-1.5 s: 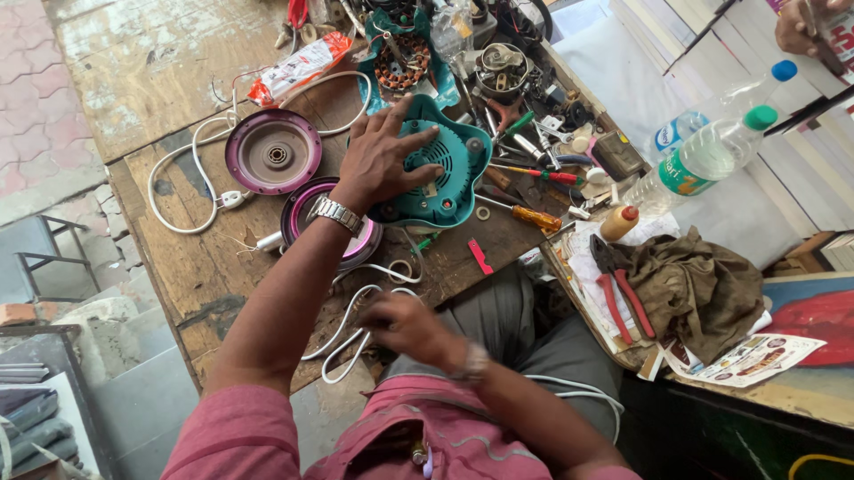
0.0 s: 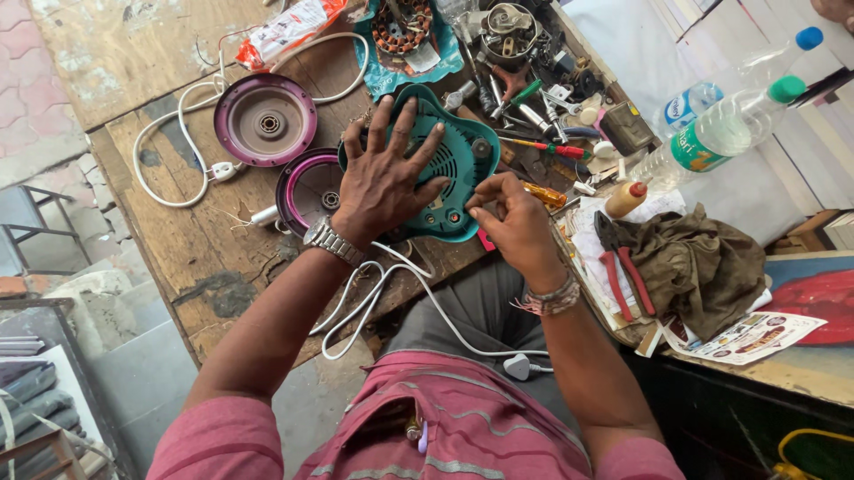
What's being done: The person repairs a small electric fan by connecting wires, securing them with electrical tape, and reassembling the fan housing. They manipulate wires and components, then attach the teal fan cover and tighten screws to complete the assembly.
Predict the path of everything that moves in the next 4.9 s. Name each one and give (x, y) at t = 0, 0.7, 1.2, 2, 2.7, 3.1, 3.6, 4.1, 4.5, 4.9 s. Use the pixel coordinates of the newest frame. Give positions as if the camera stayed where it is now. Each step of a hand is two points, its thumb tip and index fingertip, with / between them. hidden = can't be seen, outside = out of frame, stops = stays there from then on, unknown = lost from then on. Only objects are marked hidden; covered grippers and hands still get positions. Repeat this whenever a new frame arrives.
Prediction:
teal vented fan cover and housing: (427, 163) (427, 158) (430, 156) (426, 151) (426, 152) (426, 150) (424, 145) (422, 135) stops
orange-handled screwdriver: (540, 193) (540, 193) (540, 193) (540, 193) (540, 193) (540, 193) (540, 193) (530, 188) (524, 185) (547, 144)
left hand: (444, 183)/(439, 127) (446, 178)/(441, 123) (448, 173)/(443, 119) (444, 168)/(441, 114) (445, 171)/(441, 117) (446, 172)/(442, 118) (443, 162)/(437, 110) (441, 147)/(437, 100) stops
right hand: (473, 209)/(481, 192) (470, 203)/(475, 190) (475, 198)/(487, 184) (481, 207)/(476, 194) (471, 209)/(469, 203) (472, 203)/(474, 196) (465, 188)/(471, 181) (549, 175)/(550, 170) (535, 205)/(541, 185) (541, 162)/(552, 144)

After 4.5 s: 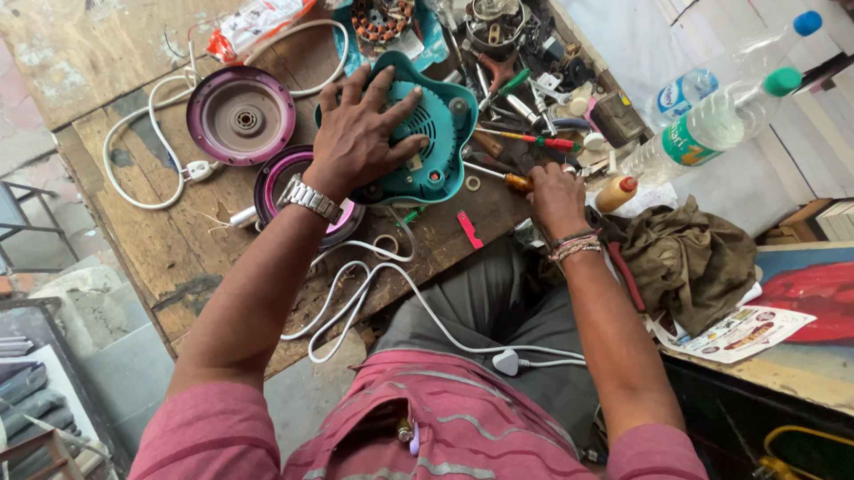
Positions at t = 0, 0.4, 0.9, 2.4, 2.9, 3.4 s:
orange-handled screwdriver: (512, 180) (533, 142) (544, 138) (486, 117) (465, 101) (457, 105)
right hand: (526, 196)/(532, 176) (530, 155)/(542, 137) (533, 135)/(600, 83) (466, 134)/(504, 53) (441, 119)/(450, 37) (435, 123)/(440, 47)

